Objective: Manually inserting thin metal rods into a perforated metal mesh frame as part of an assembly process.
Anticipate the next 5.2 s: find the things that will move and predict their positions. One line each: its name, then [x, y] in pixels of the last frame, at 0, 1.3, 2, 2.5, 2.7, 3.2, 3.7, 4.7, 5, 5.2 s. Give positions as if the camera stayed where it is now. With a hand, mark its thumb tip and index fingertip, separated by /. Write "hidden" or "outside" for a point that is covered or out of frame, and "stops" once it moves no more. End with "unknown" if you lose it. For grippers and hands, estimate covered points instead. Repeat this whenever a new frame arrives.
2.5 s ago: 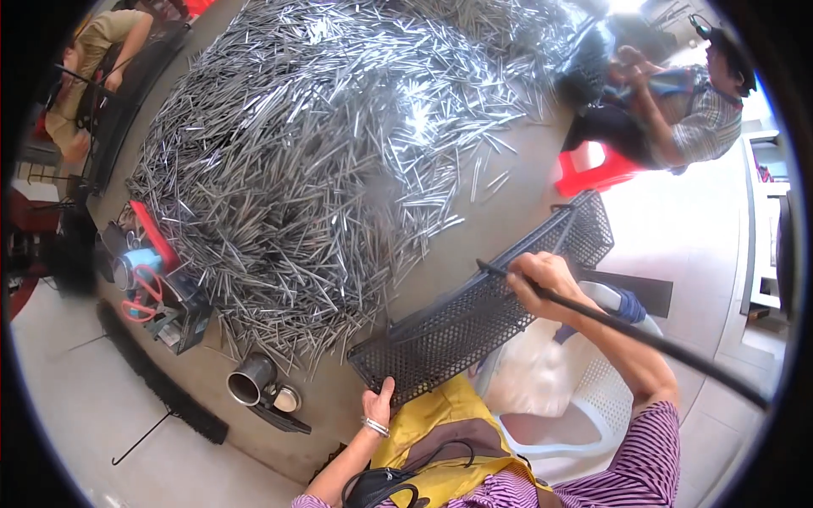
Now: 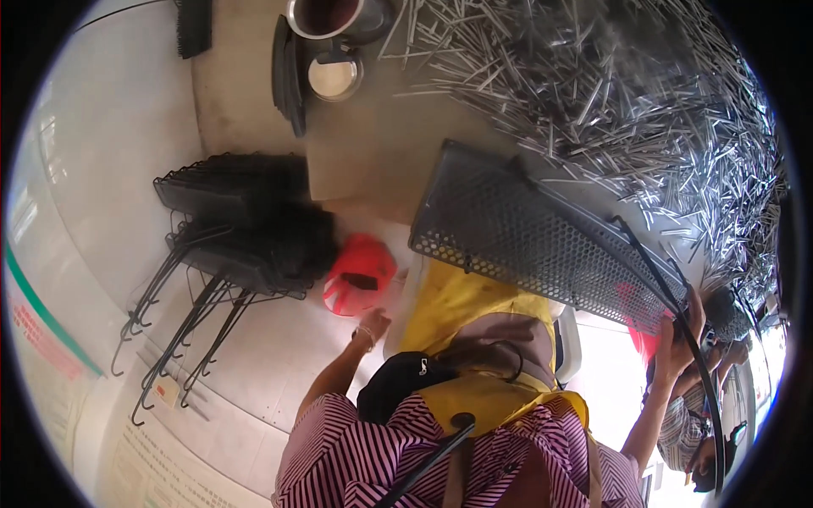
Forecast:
black perforated mesh rack with hook handle: [540, 244] [559, 240] stops
gray perforated sheet: hidden hidden hidden hidden hidden hidden [266, 51] [271, 143] [274, 182] [267, 210]
white plastic armchair: [565, 345] [385, 300] [380, 276] [378, 312] [379, 292] stops
left hand: [386, 318]/[383, 312] [382, 260]/[378, 259] [366, 254]/[362, 254] [357, 213]/[351, 205] [339, 182]/[335, 185] [233, 65]/[235, 64] [251, 48]/[250, 50] [280, 162]/[270, 162] [260, 198]/[259, 193] [252, 212]/[259, 207]
right hand: [667, 313]/[691, 292] [572, 338]/[578, 348] [595, 325]/[590, 328] [602, 313]/[600, 306] [601, 312]/[598, 305] [600, 324]/[598, 320] [604, 327]/[601, 324] [598, 321]/[597, 319] [577, 323]/[585, 323] [507, 313]/[511, 316]

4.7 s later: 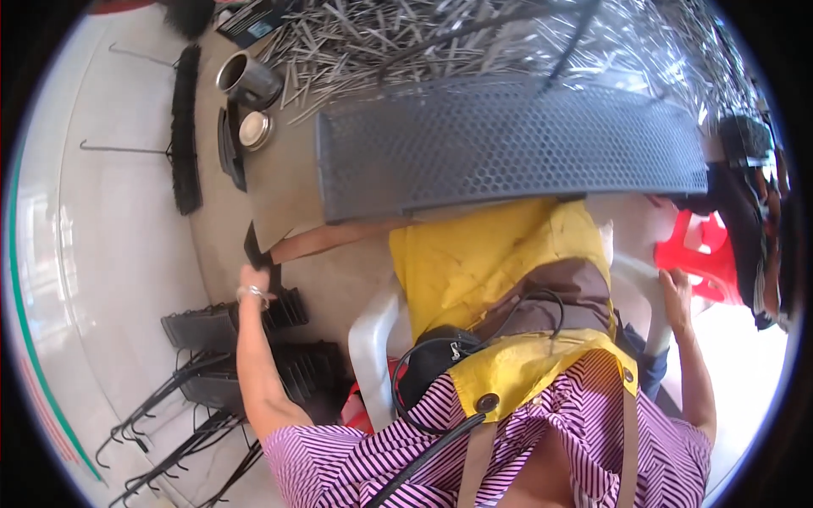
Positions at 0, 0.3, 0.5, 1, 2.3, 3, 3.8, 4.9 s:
black perforated mesh rack with hook handle: [521, 146] [521, 146] [521, 146] [521, 146] [521, 146] [521, 146] [521, 146] [584, 154]
gray perforated sheet: [257, 248] [261, 279] [256, 306] [257, 356] [553, 260] [656, 294] [666, 284] [654, 273]
left hand: [266, 264]/[260, 269] [247, 292]/[249, 293] [240, 305]/[248, 303] [224, 361]/[232, 360] [402, 281]/[382, 301] [691, 276]/[666, 250] [651, 114]/[659, 85] [629, 94]/[602, 64]
right hand: [664, 271]/[664, 276] [632, 261]/[637, 248] [529, 289]/[532, 282] [306, 347]/[294, 329] [646, 268]/[632, 222] [695, 332]/[689, 307] [698, 362]/[700, 352] [674, 333]/[678, 328]

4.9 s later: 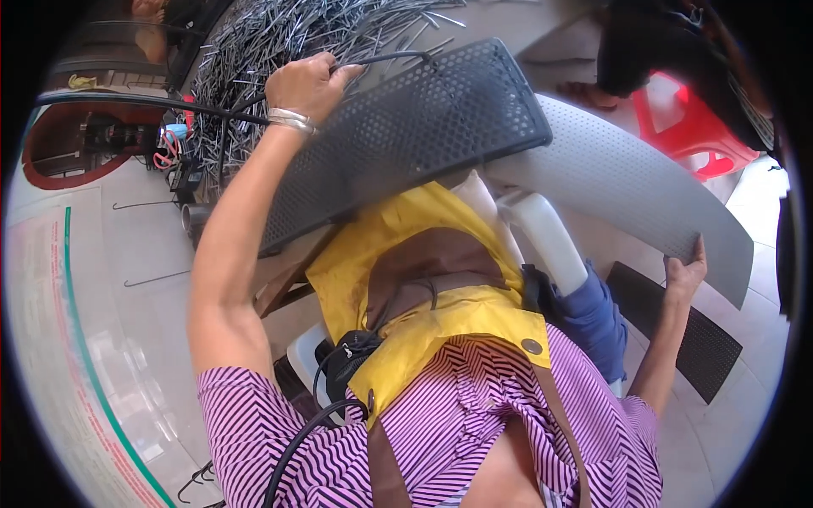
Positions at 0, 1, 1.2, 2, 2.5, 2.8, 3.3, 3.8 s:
black perforated mesh rack with hook handle: [387, 140] [399, 166] [403, 160] [405, 171] [401, 182] [378, 166] [379, 165] [376, 153]
gray perforated sheet: [629, 184] [642, 178] [636, 179] [629, 176] [616, 158] [582, 121] [576, 107] [580, 96]
left hand: [362, 68]/[330, 71] [314, 89]/[295, 86] [310, 85]/[288, 86] [336, 94]/[308, 95] [365, 101]/[336, 100] [356, 89]/[330, 89] [355, 81]/[326, 91] [345, 75]/[319, 85]
right hand: [688, 240]/[691, 232] [695, 226]/[698, 216] [698, 224]/[698, 215] [701, 218]/[696, 208] [681, 180]/[675, 167] [611, 132]/[610, 123] [561, 126]/[552, 121] [556, 114]/[549, 110]

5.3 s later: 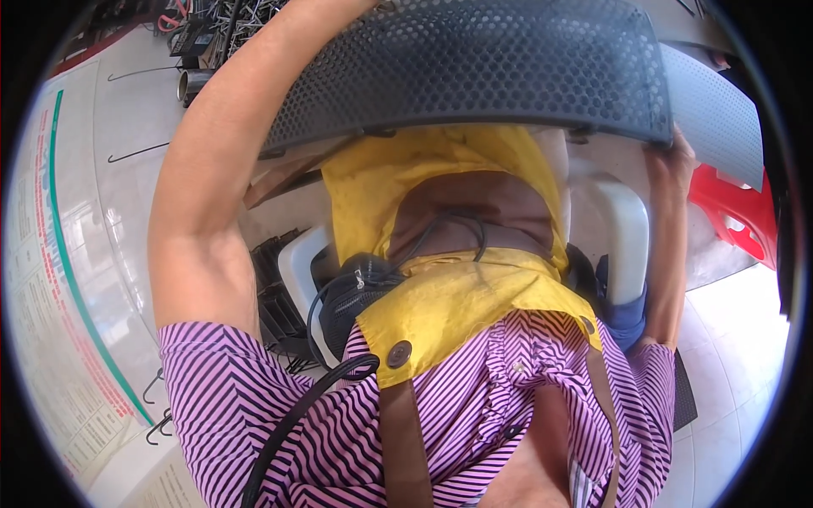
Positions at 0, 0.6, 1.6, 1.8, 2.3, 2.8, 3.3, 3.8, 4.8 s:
black perforated mesh rack with hook handle: [464, 66] [467, 59] [392, 73] [392, 73] [393, 75] [407, 73] [401, 74] [440, 74] [457, 64]
gray perforated sheet: [699, 108] [694, 84] [685, 60] [687, 60] hidden hidden hidden hidden hidden
left hand: outside outside [332, 144]/[353, 136] [329, 147]/[345, 141] [315, 149]/[338, 139] [237, 178]/[250, 173] [245, 166]/[267, 158] [256, 156]/[276, 148] [250, 152]/[271, 144]
right hand: [667, 116]/[659, 100] [694, 120]/[696, 109] [689, 77]/[689, 91] [687, 75]/[689, 90] [687, 87]/[685, 93] [669, 55]/[659, 59] [652, 15]/[649, 47] [694, 90]/[687, 51] [676, 36]/[659, 40]

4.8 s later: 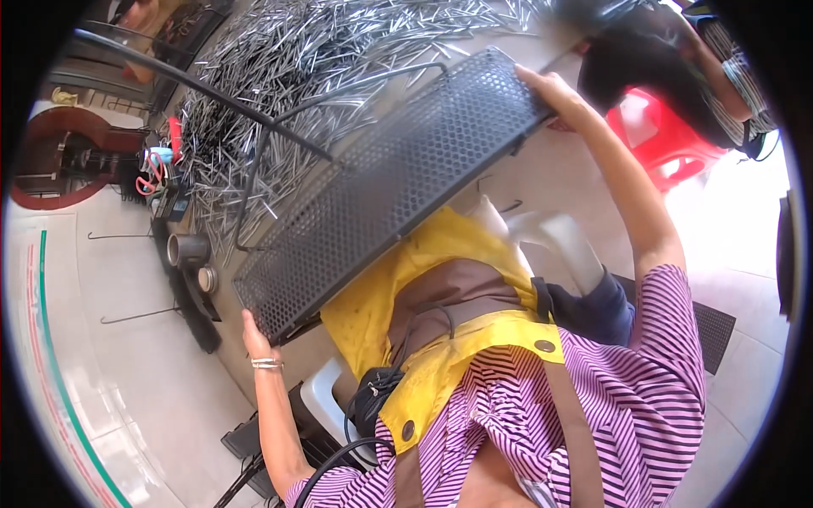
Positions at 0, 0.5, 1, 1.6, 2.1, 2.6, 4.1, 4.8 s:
black perforated mesh rack with hook handle: [384, 193] [386, 210] stops
bundle of thin metal rods: hidden hidden hidden hidden [287, 119] [274, 115] [207, 227] [301, 310]
left hand: [243, 309]/[258, 300] [227, 213]/[213, 195] [317, 170]/[282, 127] [294, 147]/[291, 114] [287, 133]/[286, 117] [275, 119]/[258, 106] [190, 214]/[200, 203] [304, 302]/[304, 288]
right hand: [519, 76]/[514, 87] [592, 145]/[587, 144] [573, 241]/[575, 223] [583, 248]/[581, 232] [582, 247]/[581, 233] [578, 240]/[577, 227] [422, 223]/[401, 168] [320, 308]/[312, 305]

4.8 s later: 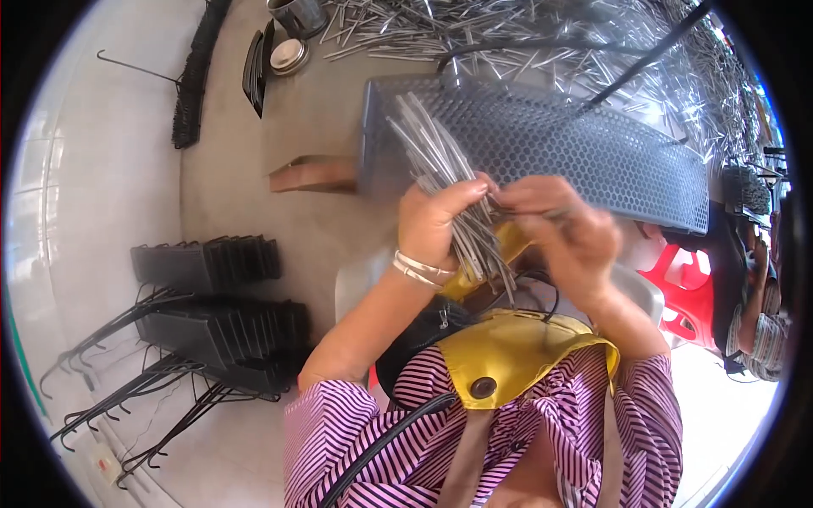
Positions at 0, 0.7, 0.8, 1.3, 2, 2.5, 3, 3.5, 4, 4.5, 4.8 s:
bundle of thin metal rods: [451, 188] [450, 202] [454, 201] [459, 207] [459, 206] [457, 207] [401, 204] [402, 199] [408, 196] [421, 198] [421, 201]
thin metal rod: hidden [410, 60] [407, 62] [376, 63] hidden hidden hidden [370, 86] stops
thin metal rod: hidden hidden hidden hidden hidden hidden hidden hidden hidden [407, 72] [396, 89]
left hand: [475, 186]/[472, 168] [485, 219]/[468, 181] [488, 220]/[471, 183] [493, 220]/[474, 184] [491, 222]/[473, 184] [489, 227]/[472, 186] [415, 186]/[411, 145] [427, 198]/[414, 161] [434, 203]/[416, 168] [451, 208]/[431, 173] [454, 211]/[435, 176]
right hand: [526, 216]/[525, 206] [411, 55]/[415, 54] [404, 61]/[407, 58] [375, 76]/[390, 69] [380, 73]/[390, 67] [372, 77]/[377, 52] [500, 186]/[494, 179] [483, 273]/[485, 264] [522, 190]/[517, 149] [418, 63]/[410, 33] [416, 91]/[387, 69]

